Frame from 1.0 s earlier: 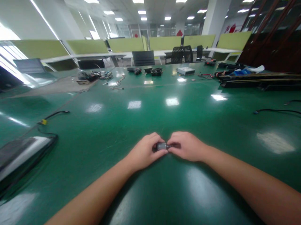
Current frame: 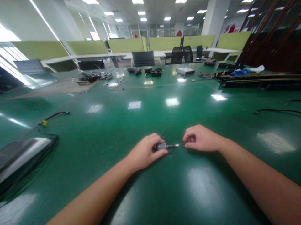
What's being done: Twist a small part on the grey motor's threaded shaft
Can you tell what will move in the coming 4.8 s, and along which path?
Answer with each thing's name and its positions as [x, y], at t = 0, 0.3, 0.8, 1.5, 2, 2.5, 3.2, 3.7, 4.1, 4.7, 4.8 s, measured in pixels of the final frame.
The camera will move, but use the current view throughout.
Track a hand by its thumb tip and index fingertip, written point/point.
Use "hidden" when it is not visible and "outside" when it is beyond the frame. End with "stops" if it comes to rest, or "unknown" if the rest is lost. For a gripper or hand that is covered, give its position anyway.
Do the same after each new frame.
small dark nut-like part: [189, 141] [187, 142] [174, 145] [175, 145] [176, 145] [177, 145] [188, 142] [184, 143] [174, 146] stops
right hand: [186, 146]/[184, 145] [185, 147]/[183, 146] [171, 149]/[168, 149] [170, 149]/[169, 149] [171, 150]/[170, 149] [173, 150]/[172, 149] [186, 147]/[184, 146] [178, 149]/[177, 149] [170, 149]/[169, 148] stops

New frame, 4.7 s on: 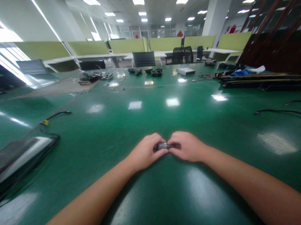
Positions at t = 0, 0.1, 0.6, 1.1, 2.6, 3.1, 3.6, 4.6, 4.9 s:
small dark nut-like part: [174, 146] [174, 146] [176, 146] [187, 142] [174, 146] [175, 146] [175, 146] [183, 144] [187, 142]
right hand: [170, 150]/[168, 149] [170, 150]/[168, 149] [173, 150]/[171, 149] [186, 146]/[183, 145] [169, 150]/[168, 149] [170, 151]/[168, 150] [172, 151]/[169, 150] [178, 151]/[178, 149] [184, 148]/[184, 146]

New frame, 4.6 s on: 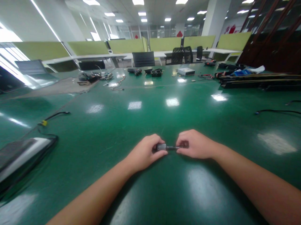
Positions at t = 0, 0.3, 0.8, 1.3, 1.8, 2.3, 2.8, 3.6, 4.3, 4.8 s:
small dark nut-like part: [183, 145] [187, 143] [183, 143] [174, 147] [175, 147] [175, 147] [175, 147] [182, 145] [186, 144] [175, 147]
right hand: [179, 151]/[178, 150] [185, 148]/[184, 147] [177, 150]/[177, 148] [171, 150]/[168, 150] [171, 152]/[168, 151] [170, 151]/[167, 150] [171, 151]/[168, 151] [179, 152]/[178, 150] [182, 150]/[181, 149] [170, 150]/[167, 150]

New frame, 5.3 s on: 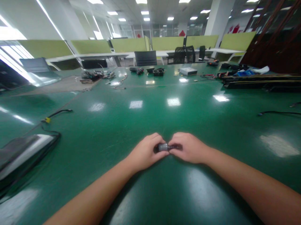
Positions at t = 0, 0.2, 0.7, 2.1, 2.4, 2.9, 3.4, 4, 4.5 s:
small dark nut-like part: [176, 147] [176, 147] [178, 147] [175, 146] [175, 147] [176, 147] [184, 145] [188, 143] [175, 146]
right hand: [171, 151]/[169, 150] [172, 151]/[169, 150] [174, 152]/[171, 151] [170, 150]/[168, 150] [171, 151]/[169, 150] [171, 151]/[170, 150] [180, 151]/[179, 150] [185, 149]/[185, 148] [170, 151]/[169, 150]

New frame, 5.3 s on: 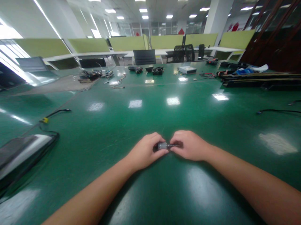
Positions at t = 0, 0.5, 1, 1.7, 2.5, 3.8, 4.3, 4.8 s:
small dark nut-like part: [177, 144] [188, 141] [177, 144] [175, 145] [187, 142] [175, 145] [177, 145] [186, 143]
right hand: [173, 149]/[172, 148] [186, 147]/[184, 145] [172, 149]/[171, 148] [170, 149]/[169, 149] [184, 147]/[184, 146] [171, 150]/[169, 149] [172, 150]/[171, 149] [182, 149]/[180, 148]

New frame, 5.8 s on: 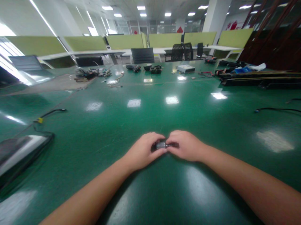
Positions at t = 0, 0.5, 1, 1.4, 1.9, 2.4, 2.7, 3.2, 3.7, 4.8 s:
small dark nut-like part: [173, 144] [173, 144] [174, 145] [179, 144] [188, 141] [175, 144] [174, 145] [174, 145] [175, 145] [187, 141]
right hand: [167, 148]/[166, 148] [167, 149]/[167, 148] [170, 149]/[169, 148] [174, 149]/[174, 148] [185, 145]/[184, 144] [170, 149]/[170, 148] [170, 151]/[168, 150] [169, 150]/[168, 149] [170, 150]/[169, 149] [184, 146]/[183, 146]

